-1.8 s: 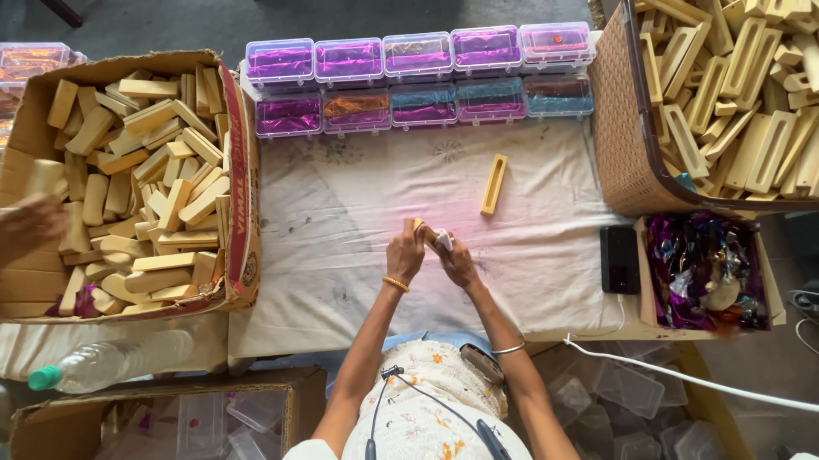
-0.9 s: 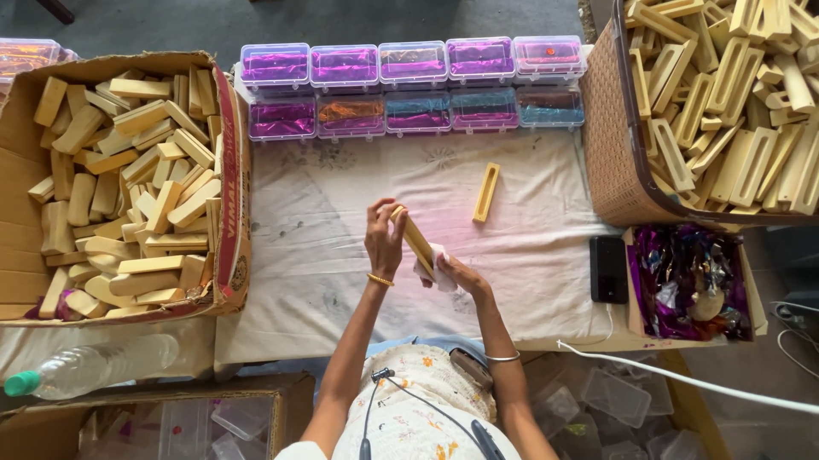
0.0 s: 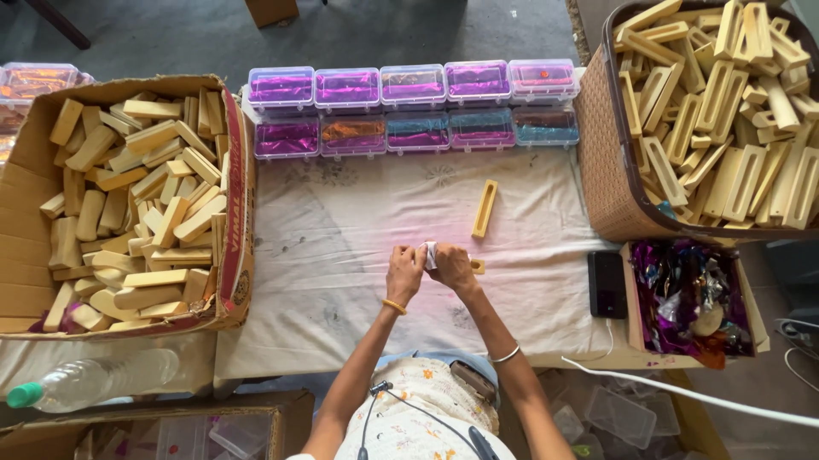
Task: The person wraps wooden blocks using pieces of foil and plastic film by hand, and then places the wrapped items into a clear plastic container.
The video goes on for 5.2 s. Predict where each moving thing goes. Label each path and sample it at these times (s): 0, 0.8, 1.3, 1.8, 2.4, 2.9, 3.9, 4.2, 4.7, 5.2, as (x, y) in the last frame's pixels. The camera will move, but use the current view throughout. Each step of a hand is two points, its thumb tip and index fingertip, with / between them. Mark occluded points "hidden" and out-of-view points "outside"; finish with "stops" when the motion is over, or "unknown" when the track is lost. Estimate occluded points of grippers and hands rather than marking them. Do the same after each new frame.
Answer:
slotted wooden block: (450, 262) (439, 263) (424, 261) (423, 259) (427, 262) (428, 259) (435, 255) (439, 263) (437, 270) (433, 262)
white wiping cloth: (431, 256) (424, 256) (434, 262) (439, 261) (448, 262) (448, 263) (469, 241) (472, 242) (468, 243) (456, 246)
left hand: (424, 249)/(418, 258) (417, 247)/(413, 249) (422, 269)/(422, 251) (412, 254)/(403, 256) (412, 254)/(417, 262) (415, 252)/(415, 261) (404, 246)/(414, 257) (410, 261)/(425, 263) (425, 263)/(425, 276) (438, 273)/(410, 272)
right hand: (422, 262)/(430, 253) (415, 254)/(419, 244) (416, 268)/(421, 258) (427, 264)/(436, 250) (440, 254)/(446, 255) (439, 255)/(442, 254) (481, 235)/(462, 247) (473, 245)/(464, 245) (474, 239)/(467, 252) (459, 238)/(454, 248)

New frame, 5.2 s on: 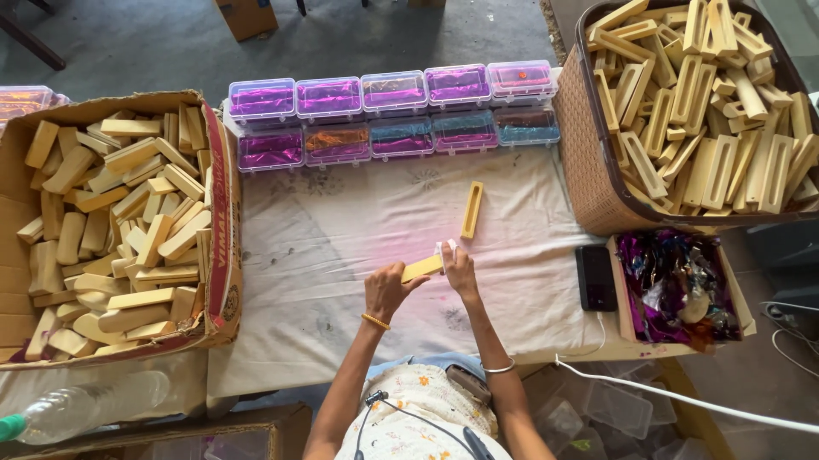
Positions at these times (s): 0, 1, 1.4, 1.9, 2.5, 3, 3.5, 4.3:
white wiping cloth: (445, 249) (469, 244) (461, 247) (441, 247) (435, 253) (420, 258) (427, 261) (423, 268)
left hand: (429, 278)/(401, 278) (408, 269)/(410, 270) (416, 271)/(413, 258) (410, 270)/(413, 261) (407, 265)/(405, 256) (411, 266)/(404, 241) (414, 271)/(416, 249) (412, 270)/(413, 248)
right hand: (447, 241)/(443, 251) (465, 240)/(458, 245) (467, 238)/(456, 244) (441, 242)/(437, 243) (433, 259)/(434, 245) (417, 266)/(417, 260) (419, 272)/(423, 255) (417, 282)/(417, 257)

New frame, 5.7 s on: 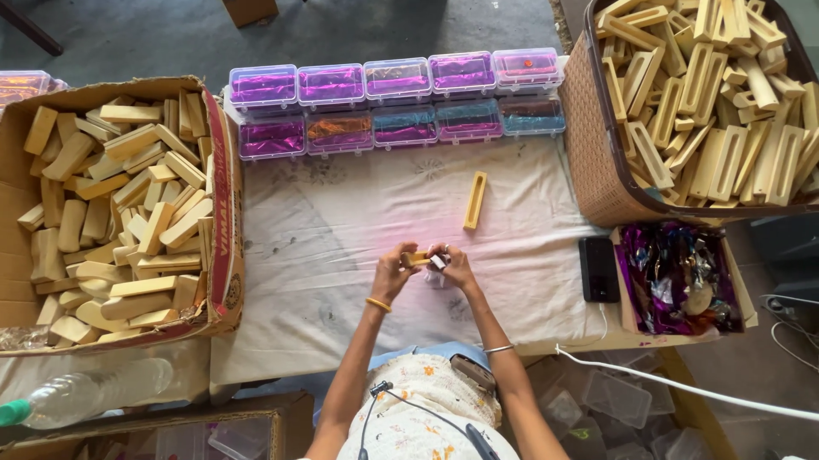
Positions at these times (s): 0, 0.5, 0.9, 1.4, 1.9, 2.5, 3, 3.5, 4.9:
white wiping cloth: (436, 268) (437, 258) (422, 246) (430, 245) (435, 251) (434, 253) (439, 256) (439, 257) (454, 252)
left hand: (422, 268)/(415, 244) (403, 270)/(406, 256) (407, 250)/(415, 258) (398, 252)/(403, 254) (397, 238)/(404, 237) (417, 247)/(411, 239) (412, 254)/(410, 241) stops
right hand: (426, 264)/(429, 252) (431, 251)/(432, 243) (420, 251)/(427, 242) (429, 246)/(425, 238) (432, 248)/(430, 242) (428, 247)/(434, 249) (417, 268)/(436, 252) (416, 271)/(435, 250) (445, 249)/(450, 243)

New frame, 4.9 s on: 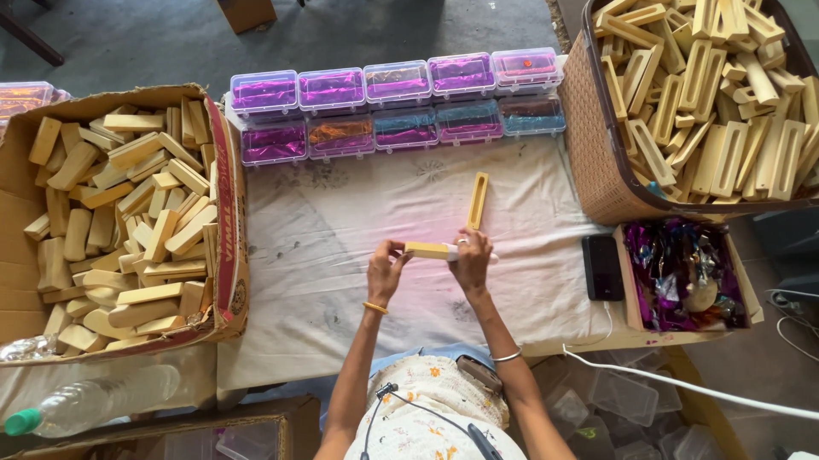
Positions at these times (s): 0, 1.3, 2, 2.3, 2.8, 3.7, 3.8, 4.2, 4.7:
slotted wooden block: (429, 250) (423, 257) (426, 270) (429, 274) (420, 257) stops
white wiping cloth: (457, 252) (450, 262) (443, 275) (452, 303) (441, 263) (481, 278) (473, 284) (473, 278) (463, 244)
left hand: (410, 253)/(402, 247) (406, 252)/(399, 251) (409, 258)/(411, 267) (419, 259)/(418, 266) (400, 242)/(393, 251) (416, 249)/(411, 241) (428, 256)/(424, 248) (421, 248)/(413, 240) (401, 256)/(406, 261)
right hand: (448, 249)/(453, 243) (443, 256)/(446, 249) (428, 280)/(432, 268) (426, 306)/(427, 295) (429, 256)/(435, 252) (427, 264)/(436, 251) (421, 256)/(429, 251) (422, 256)/(431, 247) (443, 239)/(452, 242)

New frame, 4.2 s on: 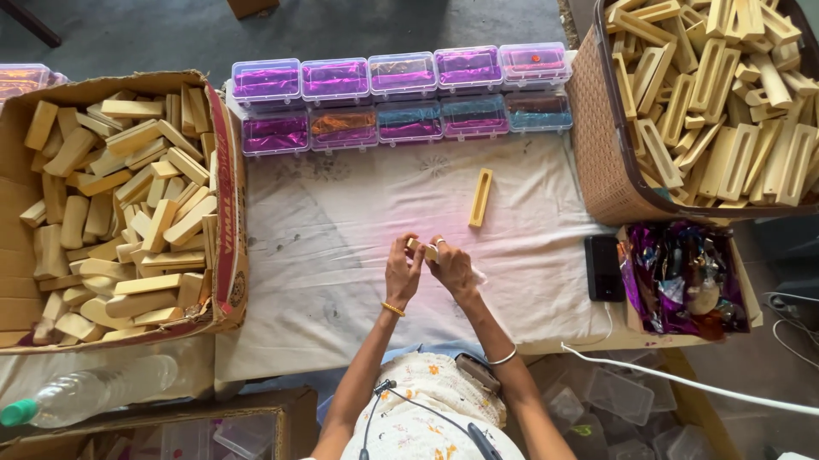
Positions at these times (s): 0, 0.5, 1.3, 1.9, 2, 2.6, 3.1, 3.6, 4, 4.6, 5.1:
slotted wooden block: (425, 250) (426, 255) (428, 253) (416, 256) (418, 255) (408, 258) (424, 252) (411, 257) (405, 261) (413, 258) (412, 260)
white wiping cloth: (475, 275) (466, 241) (474, 235) (433, 247) (436, 255) (419, 253) (403, 270) (427, 252) (408, 260) (429, 260) (431, 261)
left hand: (424, 244)/(416, 236) (403, 252)/(407, 256) (413, 255)/(415, 257) (384, 249)/(415, 255) (393, 250)/(410, 255) (383, 249)/(416, 257) (384, 247)/(414, 248) (392, 251)/(406, 257) (395, 250)/(405, 268) (395, 246)/(404, 247) (389, 245)/(403, 250)
right hand: (423, 252)/(433, 243) (446, 235)/(455, 238) (463, 226)/(469, 230) (434, 249)/(427, 238) (437, 248)/(431, 235) (417, 255)/(411, 242) (406, 261)/(397, 241) (428, 261)/(423, 242) (407, 269)/(407, 250) (427, 260)/(426, 251) (425, 259)/(427, 250)

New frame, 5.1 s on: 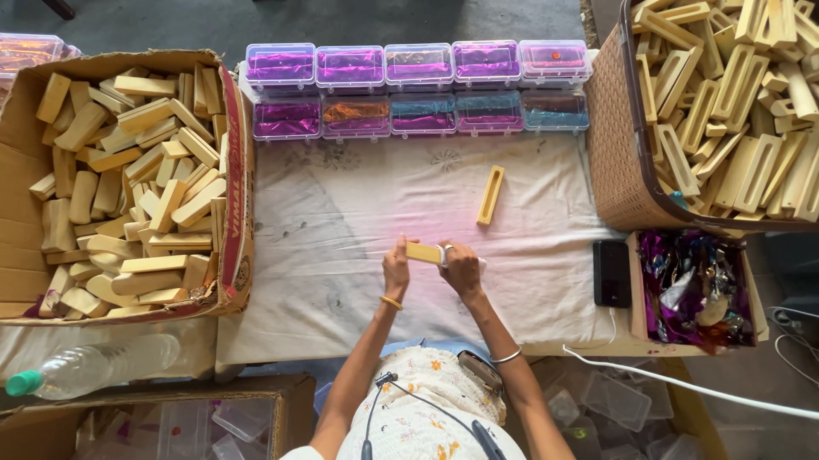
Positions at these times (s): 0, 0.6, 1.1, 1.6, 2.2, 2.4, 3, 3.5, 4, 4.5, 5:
slotted wooden block: (425, 253) (425, 263) (418, 257) (419, 258) (441, 280) (425, 251) (423, 246) (429, 252) (422, 251) (432, 256) (440, 245)
white wiping cloth: (444, 256) (439, 270) (437, 274) (432, 266) (439, 278) (437, 258) (450, 254) (434, 254) (452, 254) (463, 253) (469, 246)
left hand: (403, 237)/(416, 242) (413, 238)/(416, 250) (407, 238)/(415, 243) (401, 236)/(408, 237) (436, 248)/(435, 252) (411, 230)/(416, 236) (396, 229)/(406, 234) (422, 239)/(427, 246) (395, 235)/(412, 241) (408, 242)/(421, 252) (425, 238)/(430, 236)
right hand: (439, 253)/(441, 245) (416, 285)/(424, 274) (421, 250)/(438, 238) (418, 281)/(424, 267) (420, 281)/(420, 271) (427, 268)/(432, 248) (437, 251)/(448, 237) (436, 257)/(439, 244) (445, 257)/(452, 242) (464, 244)/(462, 241) (476, 227)/(462, 236)

